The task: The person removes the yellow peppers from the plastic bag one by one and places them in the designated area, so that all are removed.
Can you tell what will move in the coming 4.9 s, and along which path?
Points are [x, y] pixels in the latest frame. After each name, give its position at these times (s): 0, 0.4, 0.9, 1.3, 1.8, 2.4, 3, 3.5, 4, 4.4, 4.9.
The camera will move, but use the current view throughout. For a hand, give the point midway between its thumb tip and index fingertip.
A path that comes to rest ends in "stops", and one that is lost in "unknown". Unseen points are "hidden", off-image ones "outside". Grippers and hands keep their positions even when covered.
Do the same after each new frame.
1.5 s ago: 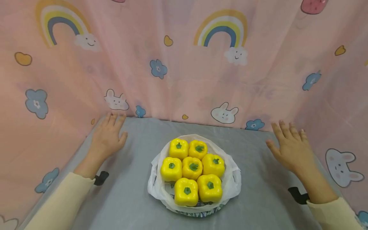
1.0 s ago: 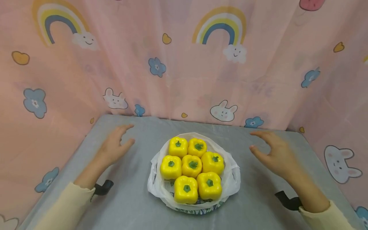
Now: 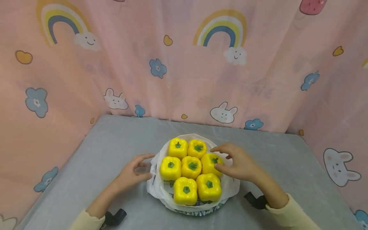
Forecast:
yellow bell pepper: [212, 164] [212, 164] [211, 163] [212, 163] [212, 163] [217, 158] [233, 147] [241, 145] stops
left hand: [160, 164] [165, 169] [168, 169] stops
right hand: [217, 158] [213, 160] [212, 161] [213, 161] [213, 161] [218, 154] [235, 144] [241, 142] stops

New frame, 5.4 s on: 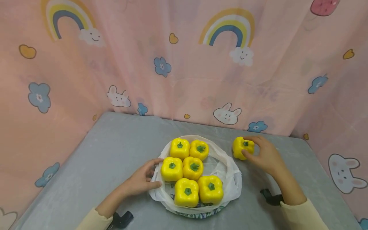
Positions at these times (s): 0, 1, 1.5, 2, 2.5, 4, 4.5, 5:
yellow bell pepper: [210, 190] [210, 190] [210, 190] [210, 190] [210, 188] [223, 176] [245, 165] [264, 160]
right hand: [247, 145] [229, 162] [216, 173] [209, 182] [206, 186] [220, 173] [242, 161] [262, 155]

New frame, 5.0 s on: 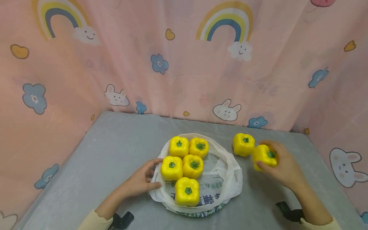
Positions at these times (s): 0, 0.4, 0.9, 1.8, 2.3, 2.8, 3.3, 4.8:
yellow bell pepper: [265, 157] [270, 153] [266, 148] [264, 148] [267, 148] stops
right hand: [262, 152] [269, 147] [265, 143] [264, 140] [268, 140] [255, 137] [226, 135] [198, 142]

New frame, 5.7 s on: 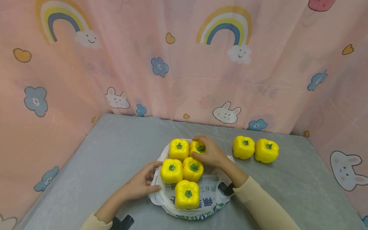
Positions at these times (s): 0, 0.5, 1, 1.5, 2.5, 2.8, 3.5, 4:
yellow bell pepper: [198, 149] [200, 148] [209, 144] [224, 138] [274, 133] [285, 136] [293, 146] [290, 151]
right hand: [197, 146] [199, 145] [207, 140] [223, 133] [272, 126] [283, 130] [289, 139] [286, 144]

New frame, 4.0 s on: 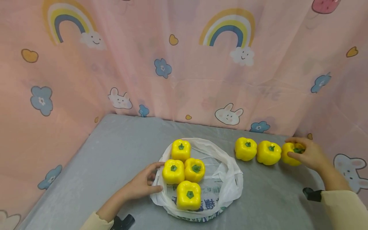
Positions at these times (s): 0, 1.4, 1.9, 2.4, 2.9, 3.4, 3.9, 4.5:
right hand: [289, 146] [286, 147] [288, 145] [274, 142] [248, 146] [224, 152] [201, 161] [193, 165]

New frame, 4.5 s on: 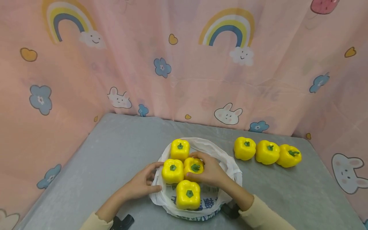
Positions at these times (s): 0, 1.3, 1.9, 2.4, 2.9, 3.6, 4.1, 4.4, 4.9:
yellow bell pepper: [194, 167] [202, 166] [215, 163] [235, 159] [245, 161] [245, 164] stops
right hand: [192, 164] [202, 159] [216, 155] [236, 153] [247, 156] [245, 160] stops

